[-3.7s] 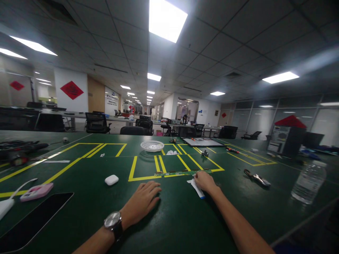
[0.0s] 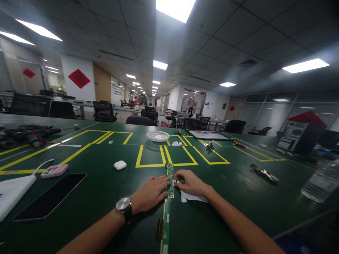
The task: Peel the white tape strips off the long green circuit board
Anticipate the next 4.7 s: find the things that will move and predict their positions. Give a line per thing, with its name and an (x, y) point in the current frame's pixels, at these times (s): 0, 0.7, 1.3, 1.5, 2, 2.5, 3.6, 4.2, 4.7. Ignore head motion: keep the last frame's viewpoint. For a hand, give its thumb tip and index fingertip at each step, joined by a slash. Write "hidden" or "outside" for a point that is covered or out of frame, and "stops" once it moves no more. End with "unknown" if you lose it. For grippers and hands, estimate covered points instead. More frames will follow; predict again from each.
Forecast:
long green circuit board: (168, 202) (169, 198) (181, 165) (180, 166) (179, 166) (179, 166) (179, 165) (171, 196) (170, 201)
white flat ribbon cable with blue end: (190, 196) (191, 194) (198, 181) (197, 181) (197, 181) (197, 182) (200, 194) (200, 194) (193, 191)
left hand: (169, 193)/(174, 184) (168, 187)/(173, 182) (163, 180)/(168, 176) (166, 185)/(170, 181) (166, 186)/(170, 181) (165, 185)/(170, 181) (163, 183)/(169, 179) (165, 189)/(172, 180) (170, 195)/(177, 187)
right hand: (177, 185)/(176, 182) (176, 182)/(172, 180) (194, 165)/(193, 167) (192, 166)/(193, 166) (192, 167)/(192, 166) (194, 172)/(194, 172) (185, 168)/(186, 165) (178, 188)/(171, 186) (189, 192)/(180, 185)

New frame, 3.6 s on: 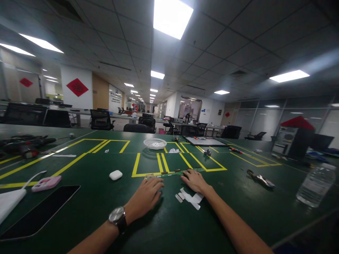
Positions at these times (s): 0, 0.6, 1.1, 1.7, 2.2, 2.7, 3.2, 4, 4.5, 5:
long green circuit board: (175, 173) (167, 206) (166, 212) (166, 212) (165, 212) (166, 212) (168, 207) (167, 199) (178, 177) (176, 176)
white flat ribbon cable with blue end: (190, 198) (190, 198) (188, 199) (190, 205) (188, 207) (189, 207) (190, 206) (189, 202) (198, 196) (198, 193)
left hand: (160, 192)/(165, 188) (161, 198)/(168, 189) (166, 205)/(173, 196) (167, 205)/(172, 197) (167, 205)/(172, 197) (166, 206)/(173, 198) (165, 206)/(174, 197) (154, 178)/(157, 178) (162, 197)/(167, 194) (162, 196)/(167, 192)
right hand: (182, 176)/(182, 172) (174, 197)/(168, 196) (186, 201)/(176, 193) (178, 198)/(176, 192) (175, 198)/(175, 192) (174, 198)/(175, 193) (175, 197)/(175, 194) (174, 185)/(171, 184) (190, 173)/(192, 174) (196, 170)/(195, 173)

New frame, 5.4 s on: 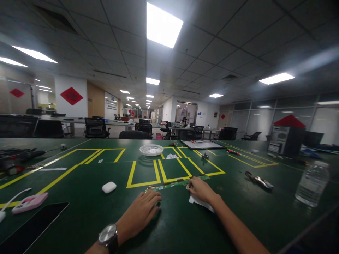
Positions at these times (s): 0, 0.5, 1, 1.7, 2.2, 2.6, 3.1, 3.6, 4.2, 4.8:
long green circuit board: (172, 185) (172, 185) (168, 192) (155, 219) (154, 222) (152, 227) (153, 226) (154, 226) (154, 216) (178, 179)
white flat ribbon cable with blue end: (198, 201) (199, 207) (193, 205) (198, 210) (198, 210) (185, 219) (183, 219) (183, 217) (183, 216) (196, 200)
left hand: (158, 206)/(164, 202) (158, 208)/(165, 202) (156, 198)/(161, 194) (160, 216)/(170, 208) (157, 214)/(168, 204) (159, 213)/(167, 201) (160, 214)/(168, 201) (160, 214)/(169, 201) (153, 194)/(158, 189) (154, 205)/(160, 199)
right hand: (190, 189)/(190, 188) (184, 197)/(183, 194) (179, 186)/(180, 183) (190, 206)/(180, 200) (187, 205)/(181, 199) (175, 202)/(175, 198) (172, 199)/(172, 198) (172, 200)/(174, 200) (168, 196)/(161, 193) (188, 180)/(191, 178)

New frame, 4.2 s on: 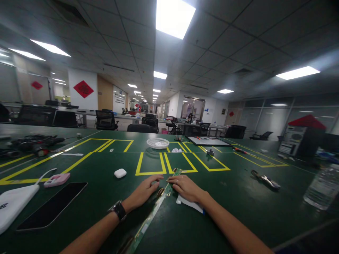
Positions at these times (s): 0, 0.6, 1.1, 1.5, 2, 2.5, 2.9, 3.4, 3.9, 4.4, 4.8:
long green circuit board: (160, 202) (183, 172) (184, 172) (176, 181) (171, 207) (171, 210) (170, 209) (169, 211) (168, 207) (167, 202) (184, 172)
white flat ribbon cable with blue end: (188, 202) (200, 190) (202, 193) (202, 193) (204, 199) (195, 196) (189, 203) (187, 202) (186, 203) (187, 194) (202, 193)
left hand: (159, 182)/(164, 178) (160, 192)/(166, 187) (161, 192)/(165, 188) (160, 184)/(165, 181) (167, 199)/(171, 189) (171, 202)/(172, 190) (170, 201)/(171, 189) (170, 201)/(172, 190) (169, 201)/(173, 190) (160, 181)/(164, 176) (164, 191)/(166, 184)
right hand: (173, 186)/(167, 183) (192, 173)/(195, 172) (197, 170)/(195, 173) (185, 179)/(183, 177) (184, 180)/(182, 180) (188, 184)/(188, 183) (179, 192)/(177, 190) (177, 192)/(175, 191) (175, 192)/(174, 192) (180, 181)/(174, 181) (195, 174)/(196, 173)

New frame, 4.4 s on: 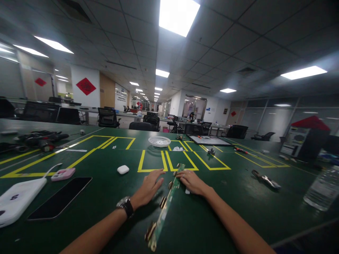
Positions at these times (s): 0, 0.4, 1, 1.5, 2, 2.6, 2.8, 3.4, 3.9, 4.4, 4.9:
long green circuit board: (168, 199) (185, 170) (186, 171) (186, 171) (186, 171) (177, 176) (169, 195) (172, 205) (171, 207) stops
white flat ribbon cable with blue end: (188, 191) (202, 191) (201, 189) (200, 191) (189, 201) (188, 200) (188, 200) (186, 200) (191, 203) (186, 203) (185, 201)
left hand: (163, 178)/(166, 173) (165, 188)/(168, 181) (166, 189)/(169, 182) (165, 189)/(168, 182) (165, 188)/(168, 182) (165, 186)/(169, 180) (164, 183)/(168, 177) (172, 200)/(171, 187) (171, 201)/(171, 190) stops
right hand: (182, 179)/(176, 179) (196, 172)/(197, 172) (201, 170)/(201, 171) (193, 180)/(190, 180) (181, 185)/(178, 187) (185, 173)/(183, 173) (174, 187)/(169, 185) (184, 203)/(175, 192) (179, 194)/(178, 189) (175, 192)/(174, 188) (174, 192)/(172, 188)

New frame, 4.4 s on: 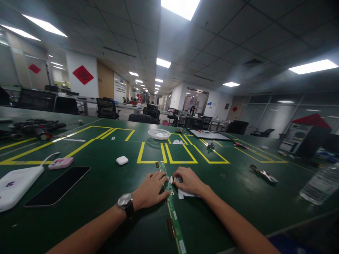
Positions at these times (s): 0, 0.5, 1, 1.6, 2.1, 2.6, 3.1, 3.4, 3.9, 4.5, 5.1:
long green circuit board: (169, 198) (168, 198) (167, 195) (168, 191) (184, 163) (185, 163) (185, 163) (185, 163) (185, 163) (177, 166) (167, 192)
white flat ribbon cable with blue end: (185, 194) (183, 192) (183, 191) (184, 189) (199, 180) (199, 184) (200, 181) (199, 182) (195, 191) stops
left hand: (170, 192)/(170, 181) (169, 193)/(171, 182) (169, 193)/(172, 182) (159, 166)/(163, 167) (160, 169)/(163, 169) (164, 177)/(168, 175) (165, 178)/(169, 175) (166, 179)/(169, 176) (165, 179)/(170, 176) (163, 173)/(167, 169) (169, 188)/(173, 178)
right hand: (173, 183)/(173, 179) (173, 183)/(171, 179) (172, 183)/(171, 179) (177, 176)/(167, 175) (195, 164)/(196, 164) (190, 168)/(198, 163) (198, 169)/(199, 170) (192, 173)/(191, 171) (185, 184)/(183, 187) (181, 170)/(182, 166) (176, 183)/(172, 183)

